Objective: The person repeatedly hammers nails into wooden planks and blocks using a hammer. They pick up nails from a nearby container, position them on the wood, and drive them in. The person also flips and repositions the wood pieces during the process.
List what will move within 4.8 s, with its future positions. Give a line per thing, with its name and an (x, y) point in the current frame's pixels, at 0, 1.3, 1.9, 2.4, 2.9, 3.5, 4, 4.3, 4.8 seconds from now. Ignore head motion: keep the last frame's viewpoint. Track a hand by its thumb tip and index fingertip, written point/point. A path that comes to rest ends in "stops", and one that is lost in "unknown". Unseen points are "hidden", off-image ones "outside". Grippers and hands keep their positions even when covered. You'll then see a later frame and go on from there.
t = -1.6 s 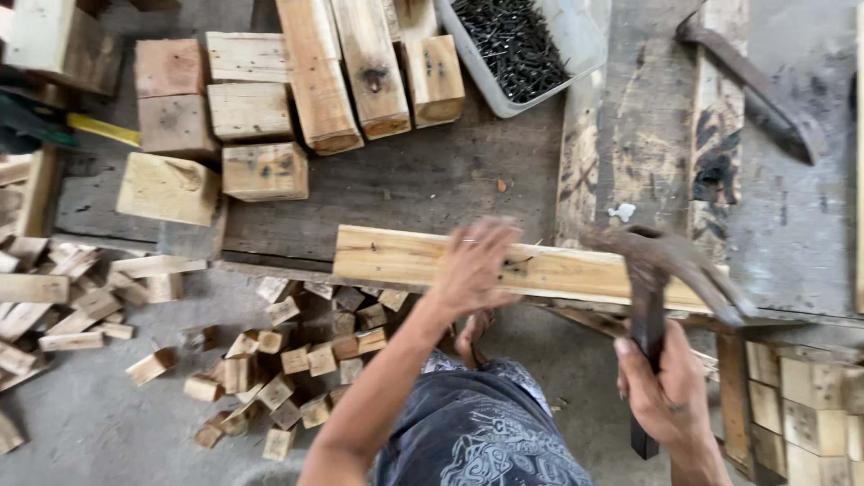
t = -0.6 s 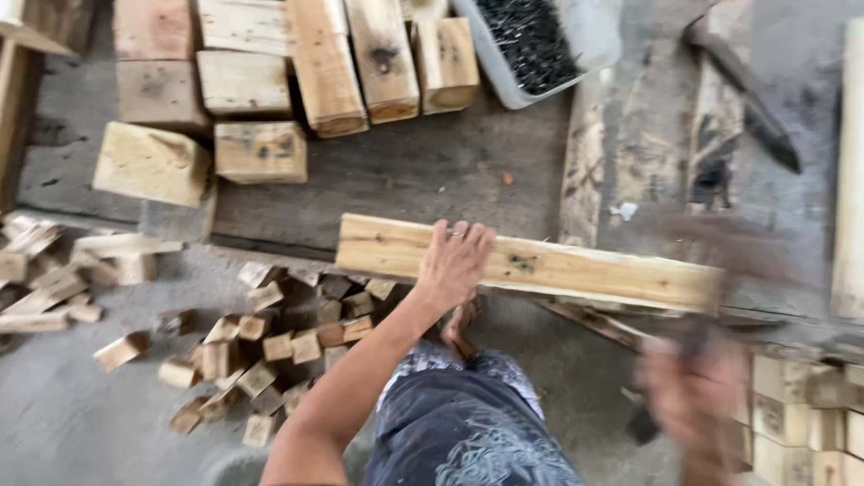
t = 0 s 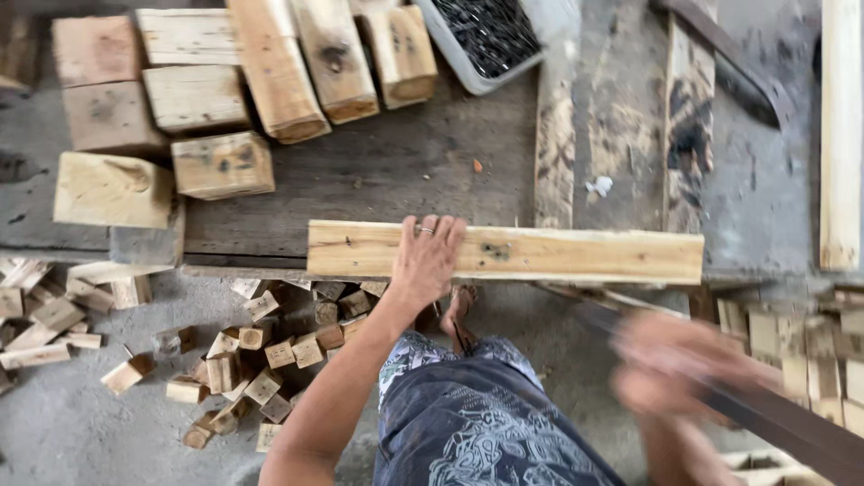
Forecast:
claw hammer: (756, 412) (660, 383) (622, 426) (634, 378) (655, 220) (689, 211) (701, 381) (707, 391) (694, 359)
dark nail: hidden (592, 161) (633, 177) (574, 207) (565, 221) (563, 230) (626, 268) (613, 274) (605, 273)
left hand: (442, 274)/(459, 223) (596, 167)/(596, 163) (636, 192)/(647, 167) (569, 212)/(566, 211) (570, 228)/(563, 217) (564, 230)/(559, 222) (633, 276)/(638, 269) (615, 276)/(625, 273) (608, 280)/(614, 272)
right hand: (648, 324)/(634, 329) (618, 398)/(625, 403) (582, 420)/(588, 427) (609, 383)/(613, 386) (658, 231)/(665, 212) (690, 238)/(692, 229) (677, 391)/(688, 378) (674, 403)/(703, 392) (667, 368)/(703, 348)

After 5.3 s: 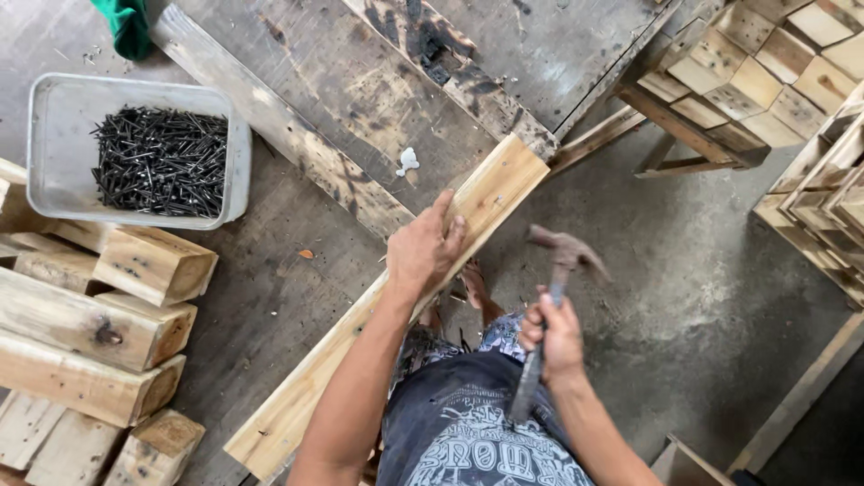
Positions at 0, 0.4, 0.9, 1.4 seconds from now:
claw hammer: (556, 290) (551, 286) (550, 242) (561, 240)
right hand: (546, 294)/(541, 287) (539, 294)/(538, 283) (546, 253)/(562, 241) (551, 263)/(570, 253)

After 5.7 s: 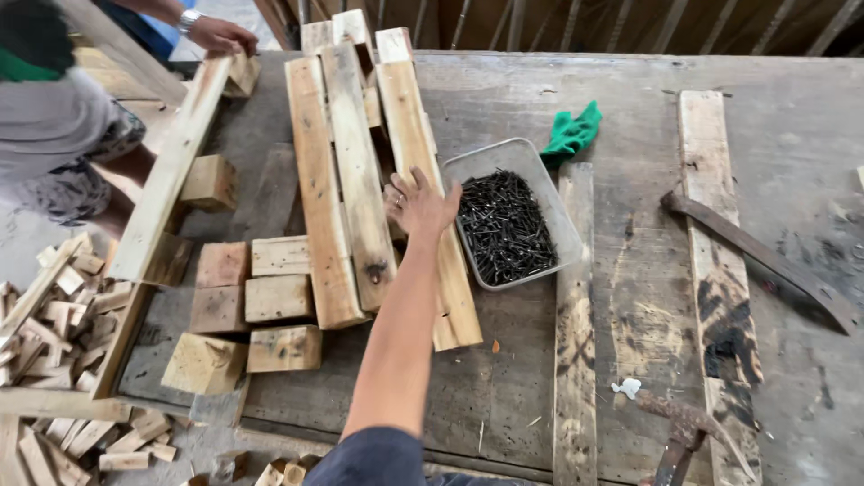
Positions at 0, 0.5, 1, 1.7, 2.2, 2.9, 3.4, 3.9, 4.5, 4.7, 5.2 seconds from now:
claw hammer: hidden outside (793, 433) (783, 435) (776, 437) stops
golden plank with blocks attached: (427, 203) (413, 176) hidden hidden hidden (436, 260) stops
stamped wooden block: hidden hidden outside outside outside (570, 432) (472, 436) (426, 423) (387, 412) stops
wooden block with dark streak: hidden hidden outside outside outside (635, 432) (611, 425) (614, 430) (540, 408) (536, 408) (528, 440)
wooden block with nail holes: hidden hidden outside outside outside (725, 463) (690, 454) stops
left hand: (457, 190)/(406, 169) (416, 232)/(407, 202) (651, 337)/(655, 300) outside outside (564, 437)/(525, 414) (455, 434)/(422, 401) (407, 451)/(418, 392) (383, 439)/(373, 378) (384, 439)/(376, 379) (372, 440)/(375, 373)

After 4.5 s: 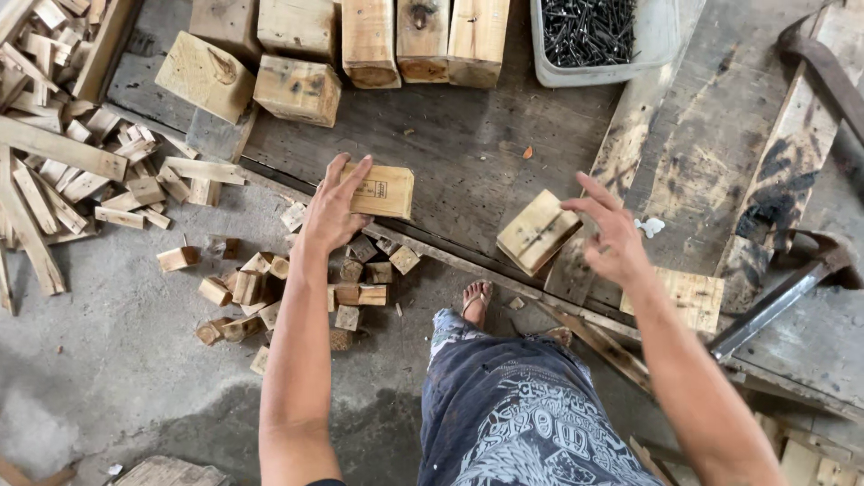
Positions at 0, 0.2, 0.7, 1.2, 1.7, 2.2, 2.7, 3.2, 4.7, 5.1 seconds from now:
stamped wooden block: (378, 190) (381, 189) (382, 193) (380, 181) (390, 164) (391, 182) (371, 206) (357, 183) stops
wooden block with dark streak: (539, 232) (536, 228) (518, 254) (512, 248) (509, 249) (511, 250) (529, 258) stops
wooden block with nail holes: (679, 300) (679, 300) (679, 300) (679, 300) (679, 300) (679, 300) (679, 300) (649, 313) (641, 308) (650, 312)
left hand: (367, 223)/(370, 156) (368, 223)/(373, 158) (355, 220)/(372, 151) (370, 217)/(378, 148) (399, 184)/(368, 149) (411, 171)/(377, 138) (391, 188)/(357, 157) (606, 340)/(611, 287) (613, 305)/(610, 259) (629, 330)/(628, 284)
right hand: (589, 247)/(564, 213) (520, 241)/(557, 203) (545, 289)/(498, 238) (519, 280)/(509, 212) (516, 278)/(503, 220) (518, 283)/(503, 219) (565, 309)/(595, 244) (642, 338)/(660, 326) (720, 289)/(723, 270) (694, 300)/(751, 284)

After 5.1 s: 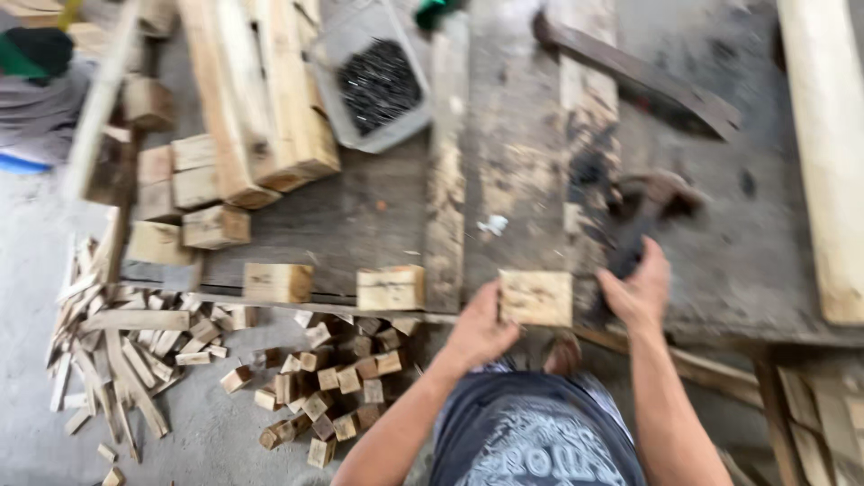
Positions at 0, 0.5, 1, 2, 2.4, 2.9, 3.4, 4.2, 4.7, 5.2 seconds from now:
claw hammer: (635, 236) (635, 236) (635, 236) (635, 236) (635, 236) (663, 235) (692, 361) (484, 365) (492, 356) (493, 356)
pale wooden plank: (826, 149) (840, 103) (535, 172) (418, 294) (418, 294) (418, 294) (418, 294) (428, 297) stops
wooden block with dark streak: (390, 288) (383, 292) (411, 270) stops
wooden block with nail holes: (535, 298) (547, 280) (547, 280) (547, 280) (547, 280) (547, 280) (547, 280) (559, 291) (567, 297) (568, 299)
small bunch of dark nails: hidden hidden hidden hidden (391, 104) (418, 243) (476, 295) hidden hidden hidden
left hand: (516, 322)/(505, 281) (440, 292)/(442, 260) (323, 299)/(307, 294) (400, 115)/(407, 102) (400, 102)/(399, 101) (422, 238)/(426, 236) (478, 298)/(485, 290) (565, 289)/(553, 272) (554, 290)/(555, 270) (543, 289)/(554, 268)
right hand: (602, 271)/(648, 236) (806, 236)/outside (662, 325)/(683, 257) (637, 284)/(659, 269) (674, 281)/(702, 275) (660, 254)/(683, 237) (642, 362)/(659, 358) (490, 399)/(493, 369) (486, 385)/(496, 358) (488, 385)/(497, 358)

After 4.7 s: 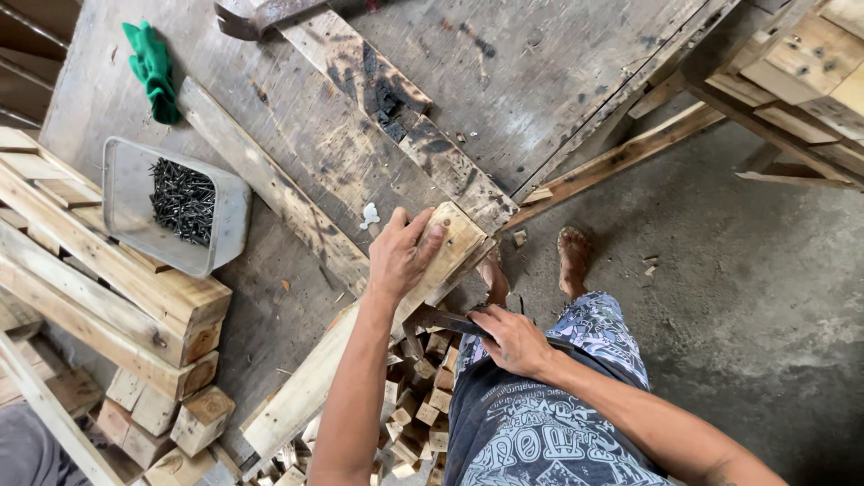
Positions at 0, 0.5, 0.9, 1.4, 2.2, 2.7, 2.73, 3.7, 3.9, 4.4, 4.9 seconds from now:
claw hammer: (456, 323) (459, 321) (462, 320) (520, 255) (507, 220) (502, 217) (501, 217) (504, 200) (501, 209) (498, 221) (494, 243)
wooden block with nail holes: (459, 223) (463, 221) (461, 222) (463, 255) (461, 244) (459, 248) (460, 248) (472, 250) (470, 250) (474, 254) (476, 254)
left hand: (440, 229)/(431, 210) (435, 236)/(431, 208) (430, 240)/(426, 212) (428, 228)/(423, 214) (457, 269)/(417, 217) (460, 265)/(419, 219) (461, 265)/(419, 218) (459, 270)/(421, 216) (458, 271)/(422, 215) (450, 286)/(413, 222) (446, 287)/(418, 227)
right hand: (485, 342)/(472, 313) (487, 339)/(474, 312) (493, 336)/(476, 312) (505, 282)/(516, 251) (463, 230)/(488, 212) (464, 230)/(486, 214) (465, 230)/(487, 214) (476, 225)/(497, 205) (476, 228)/(497, 207) (483, 232)/(507, 210) (489, 232)/(518, 218)

